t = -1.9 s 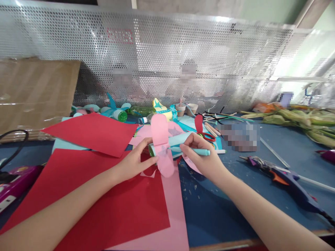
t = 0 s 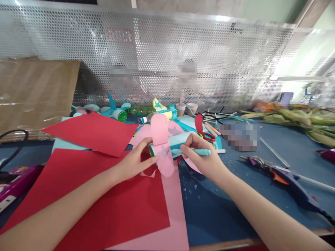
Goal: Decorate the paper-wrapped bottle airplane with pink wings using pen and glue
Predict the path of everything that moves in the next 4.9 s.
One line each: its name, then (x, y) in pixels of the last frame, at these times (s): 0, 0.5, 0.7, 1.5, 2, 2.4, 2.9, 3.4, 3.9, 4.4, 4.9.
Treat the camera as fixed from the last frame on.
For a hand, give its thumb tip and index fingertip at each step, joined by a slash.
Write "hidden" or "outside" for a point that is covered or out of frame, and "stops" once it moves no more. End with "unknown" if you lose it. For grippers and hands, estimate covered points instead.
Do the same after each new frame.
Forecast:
teal marker pen: (191, 152) (190, 152) (190, 152) (190, 151) (190, 155) (185, 157) stops
right hand: (181, 146)/(189, 151) (180, 146)/(187, 151) (180, 146)/(187, 152) (181, 146)/(188, 152) (179, 149)/(188, 155) (175, 152)/(183, 157) (175, 152)/(183, 157) (175, 153)/(182, 158) stops

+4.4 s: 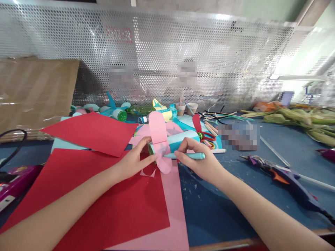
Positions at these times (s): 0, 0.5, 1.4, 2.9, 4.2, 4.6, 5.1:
teal marker pen: (185, 156) (184, 158) (186, 155) (191, 151) stops
right hand: (175, 153)/(182, 158) (175, 155)/(181, 159) (176, 152)/(184, 157) (180, 147)/(189, 153) stops

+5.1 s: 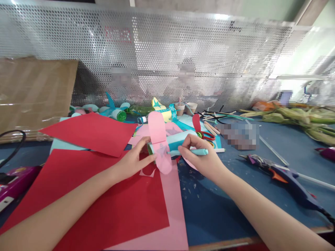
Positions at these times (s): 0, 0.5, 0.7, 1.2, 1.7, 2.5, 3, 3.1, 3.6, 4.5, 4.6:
light blue bottle airplane with pink wings: (174, 142) (174, 143) (174, 143) (174, 143) (174, 142) (173, 143) (164, 136) (164, 134) (150, 119) (162, 117) (155, 119)
teal marker pen: (188, 152) (188, 152) (187, 153) (187, 153) (188, 153) (198, 142) (203, 145) (219, 144) (192, 148) (191, 140) (191, 140)
left hand: (157, 154)/(157, 140) (156, 154)/(158, 140) (157, 154)/(158, 140) (157, 154)/(158, 140) (157, 154)/(158, 140) (155, 152)/(155, 139) (140, 135)/(141, 129) (137, 133)/(140, 129) (127, 132)/(122, 126) (163, 167)/(155, 141) (164, 170)/(160, 142)
right hand: (180, 148)/(187, 153) (179, 147)/(186, 153) (178, 149)/(186, 153) (179, 148)/(187, 154) (179, 149)/(188, 153) (190, 133)/(195, 141) (195, 135)/(190, 144) (206, 129)/(201, 138) (179, 142)/(185, 146) (181, 138)/(186, 139) (180, 139)/(186, 139)

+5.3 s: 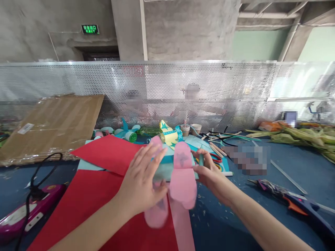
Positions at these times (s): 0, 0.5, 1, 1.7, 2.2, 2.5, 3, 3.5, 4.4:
light blue bottle airplane with pink wings: (164, 167) (158, 173) (156, 171) stops
teal marker pen: (201, 160) (210, 151) (205, 173) (198, 173) (196, 174) (194, 175) (193, 176) (195, 173) (199, 170)
left hand: (163, 177)/(168, 151) (166, 178)/(169, 156) (166, 176)/(171, 164) (168, 182)/(173, 167) stops
right hand: (191, 165)/(197, 155) (201, 152)/(207, 154) (192, 167)/(195, 169) (188, 168)/(191, 170) (186, 170)/(189, 168) (184, 172)/(186, 170) (184, 173)/(184, 171) (185, 170)/(188, 170) (190, 167)/(196, 169)

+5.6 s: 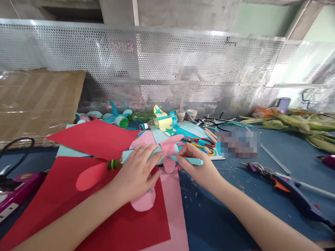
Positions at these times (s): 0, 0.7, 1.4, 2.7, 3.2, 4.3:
right hand: (178, 158)/(182, 161) (177, 152)/(180, 153) (182, 156)/(187, 156) (178, 157)/(182, 159) (174, 158)/(177, 158) (179, 151)/(184, 154)

